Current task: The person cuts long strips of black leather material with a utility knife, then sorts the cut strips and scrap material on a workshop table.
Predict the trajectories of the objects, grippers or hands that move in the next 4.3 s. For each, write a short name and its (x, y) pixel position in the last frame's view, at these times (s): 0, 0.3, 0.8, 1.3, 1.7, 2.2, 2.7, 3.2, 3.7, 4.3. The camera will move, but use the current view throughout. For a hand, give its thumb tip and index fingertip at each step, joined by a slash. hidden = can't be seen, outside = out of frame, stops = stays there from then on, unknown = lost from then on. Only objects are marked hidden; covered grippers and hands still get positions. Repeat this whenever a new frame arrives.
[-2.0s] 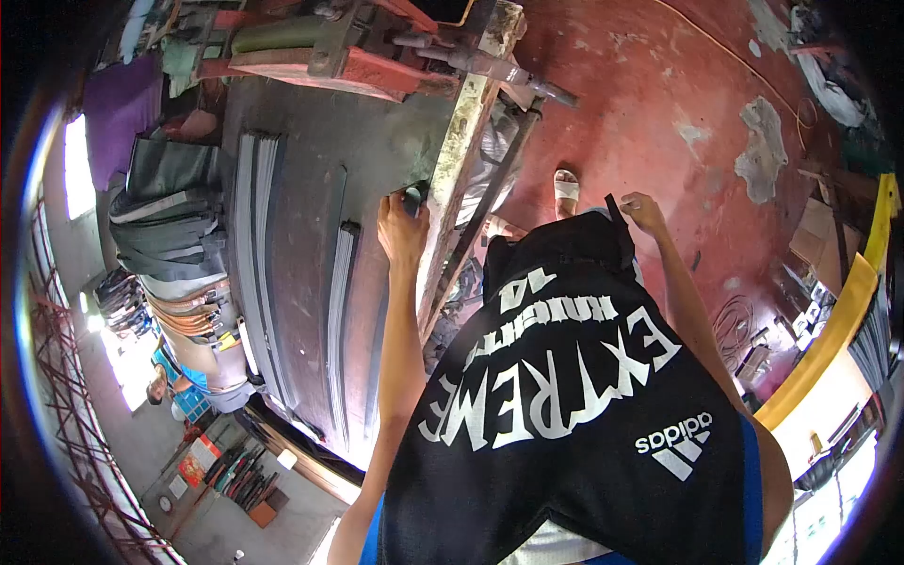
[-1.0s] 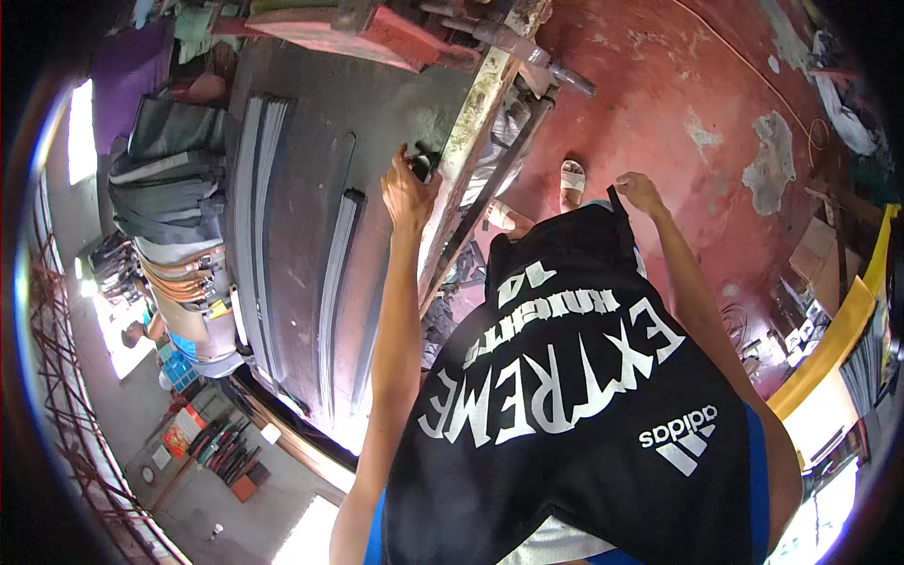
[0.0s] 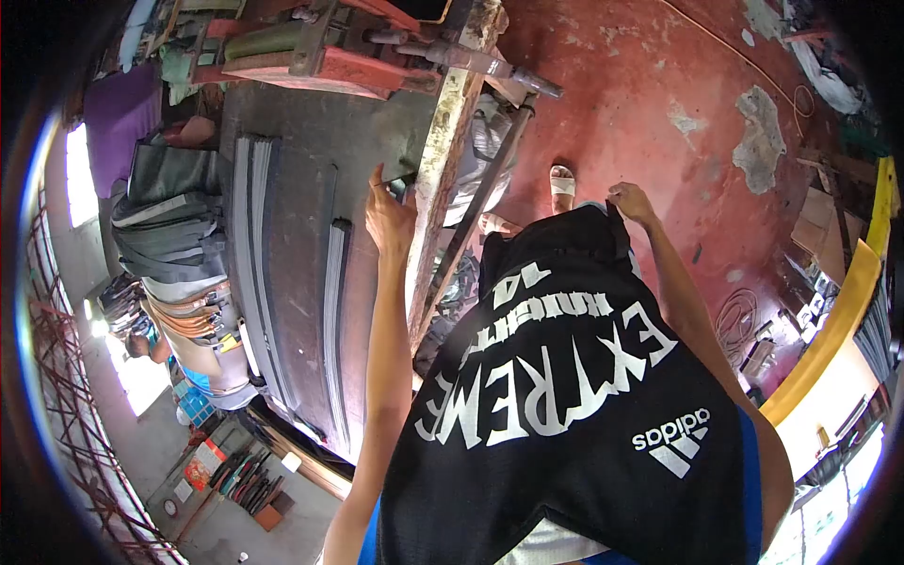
black leather strip marked L 36: (321, 257) (321, 257) (321, 257) (321, 257) (321, 257) (321, 257) (344, 318) (349, 312) (343, 356) (404, 348)
plain black leather strip: (398, 186) (398, 186) (402, 174) (399, 183) (406, 180) (378, 352) (384, 371) (384, 371) (384, 371) hidden
left hand: (409, 192)/(377, 164) (411, 187)/(378, 162) (413, 188)/(379, 164) (413, 205)/(376, 178) (404, 208)/(379, 180) (362, 286)/(346, 278) (318, 392)/(315, 388) (336, 397)/(332, 395) (331, 439)/(330, 438) (372, 435)/(370, 431)
right hand: (609, 198)/(611, 193) (610, 195)/(612, 187) (617, 197)/(620, 190) (630, 250)/(633, 241) (616, 242)/(614, 230) (360, 276)/(354, 269) (323, 264)/(311, 260) (324, 252)/(317, 248) (289, 304)/(285, 297) (383, 298)/(367, 285)

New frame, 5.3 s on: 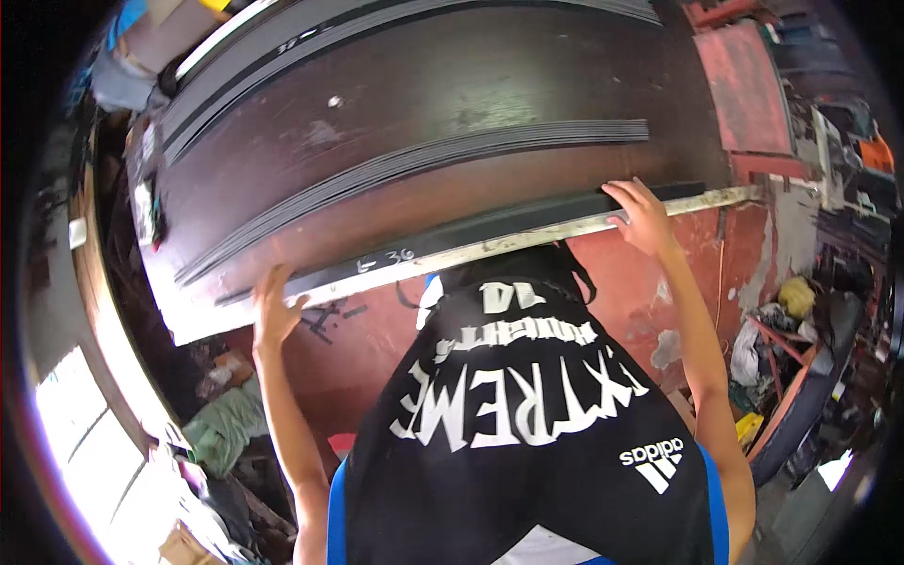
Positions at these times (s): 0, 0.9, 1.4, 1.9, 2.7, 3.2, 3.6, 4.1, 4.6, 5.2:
black leather strip marked L 36: (459, 237) (442, 239) (414, 238) (360, 247) (325, 258) (297, 280) (310, 263) (284, 286) (287, 284) (280, 289)
left hand: (302, 297)/(288, 267) (359, 271)/(356, 244) (360, 269)/(357, 239) (255, 296)/(252, 276) (247, 291)/(243, 274) (224, 312)/(209, 289) (206, 341)/(193, 335) (222, 365)/(216, 362) (161, 304)/(159, 300) (165, 232)/(155, 228)
right hand: (612, 217)/(607, 188) (494, 239)/(482, 212) (473, 238)/(466, 217) (471, 243)/(456, 218) (331, 275)/(322, 256) (283, 302)/(267, 277) (261, 296)/(256, 275) (236, 312)/(226, 290) (234, 306)/(227, 293) (226, 311)/(216, 306)

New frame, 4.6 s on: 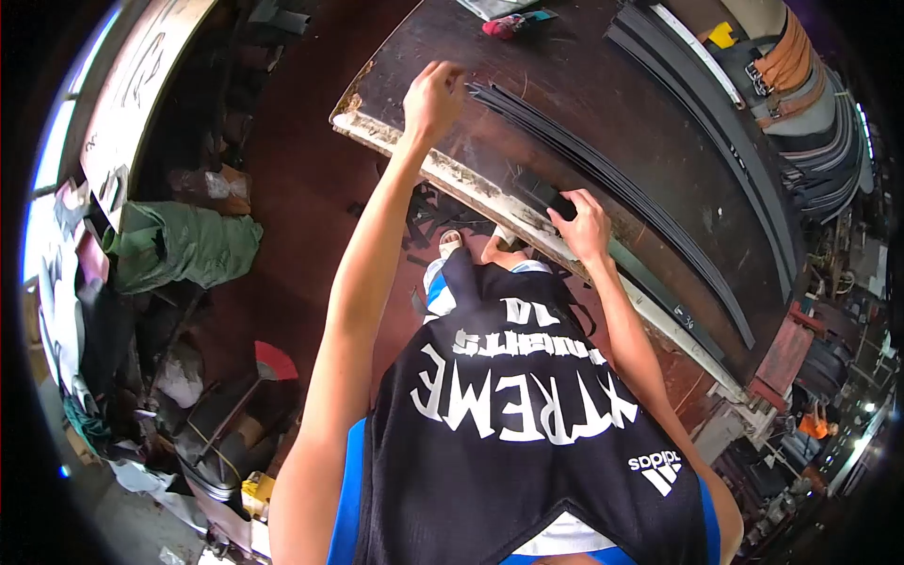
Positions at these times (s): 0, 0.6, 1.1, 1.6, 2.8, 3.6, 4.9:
teal utility knife: (523, 20) (514, 23) (488, 40) outside (460, 9) (499, 128) (542, 178)
left hand: (461, 78)/(460, 70) (508, 37)/(498, 16) (472, 51)/(457, 54) (457, 9)/outside (438, 28)/(458, 7) (470, 159)/(487, 123) (515, 229)/(530, 180)
right hand: (552, 211)/(562, 195) (542, 205)/(549, 191) (544, 203)/(552, 196) (533, 38)/(543, 18) (493, 25)/outside (545, 196)/(555, 174) (544, 204)/(546, 190)

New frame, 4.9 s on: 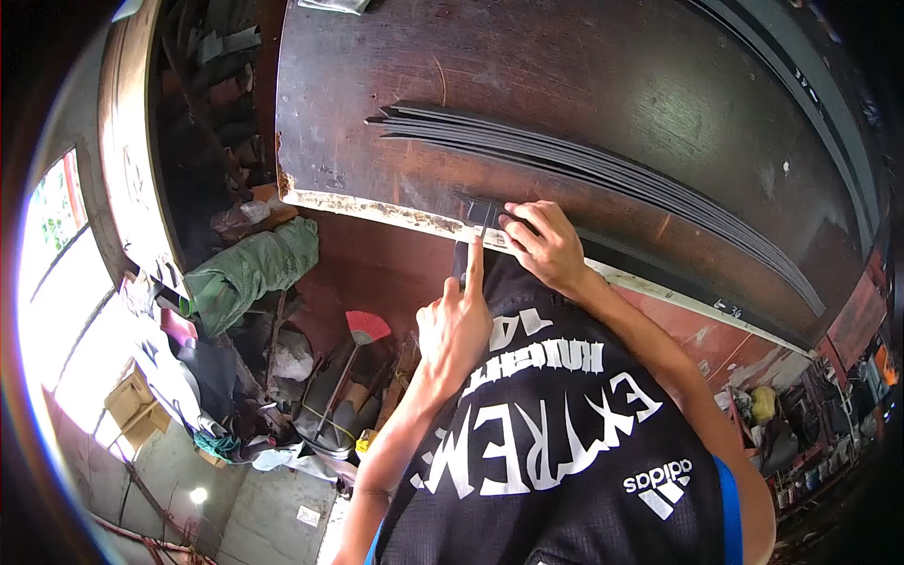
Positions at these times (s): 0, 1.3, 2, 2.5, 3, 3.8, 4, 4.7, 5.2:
teal utility knife: (482, 233) (490, 227) (494, 218) (492, 220) (493, 210) (489, 227) (489, 223) (487, 230) (491, 222)
left hand: (468, 295)/(471, 235) (479, 291)/(478, 224) (480, 283)/(482, 215) (483, 294)/(479, 222) (486, 285)/(481, 212) (483, 273)/(485, 225) (482, 274)/(483, 224) (470, 291)/(479, 229) (483, 288)/(479, 225)

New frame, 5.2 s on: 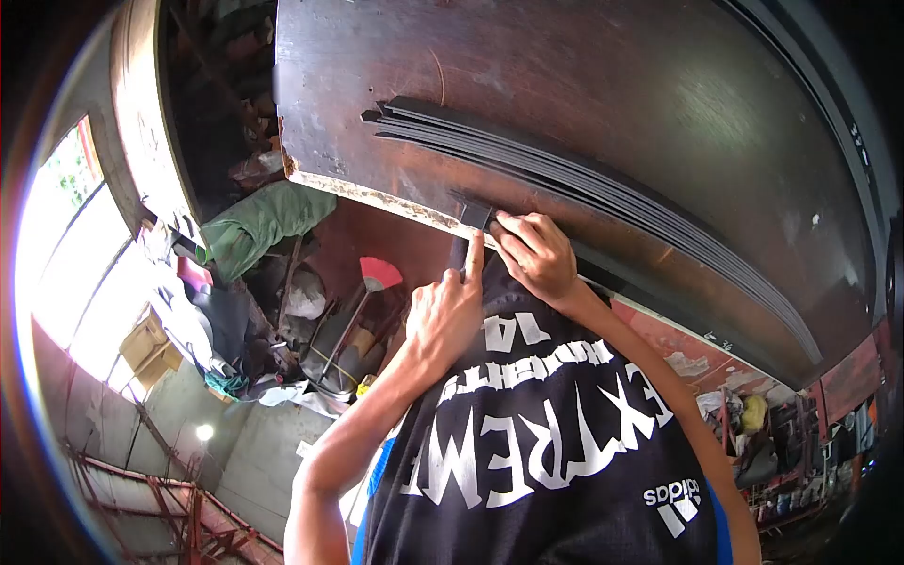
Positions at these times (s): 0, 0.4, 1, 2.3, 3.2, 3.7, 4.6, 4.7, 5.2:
black leather strip marked L 36: (650, 294) (641, 298) (622, 310) (626, 301) (625, 298) (617, 311) (606, 318) (606, 320) (631, 310)
teal utility knife: (483, 230) (484, 224) (483, 226) (485, 232) (479, 236) (462, 238) (424, 236) (449, 236) (475, 236)
left hand: (467, 295)/(470, 233) (472, 287)/(471, 225) (469, 278)/(474, 233) (472, 284)/(474, 241) (464, 291)/(467, 236) (442, 281)/(455, 233) (408, 271)/(417, 226) (433, 282)/(441, 235) (461, 292)/(467, 237)

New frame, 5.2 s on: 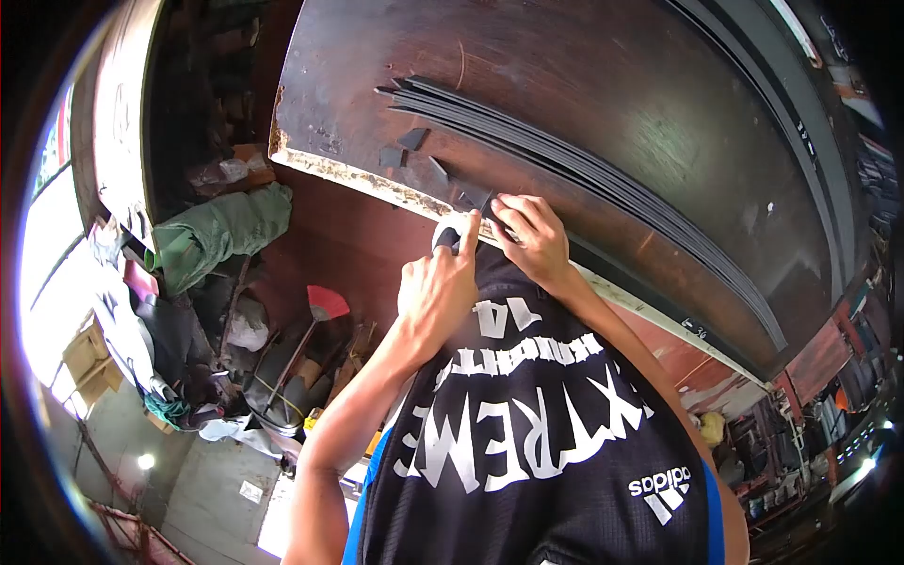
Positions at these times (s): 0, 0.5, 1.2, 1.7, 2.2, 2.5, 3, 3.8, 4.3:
black leather strip marked L 36: (629, 281) (631, 273) (624, 266) (624, 283) (628, 269) (630, 255) (627, 255) (627, 269) (623, 271)

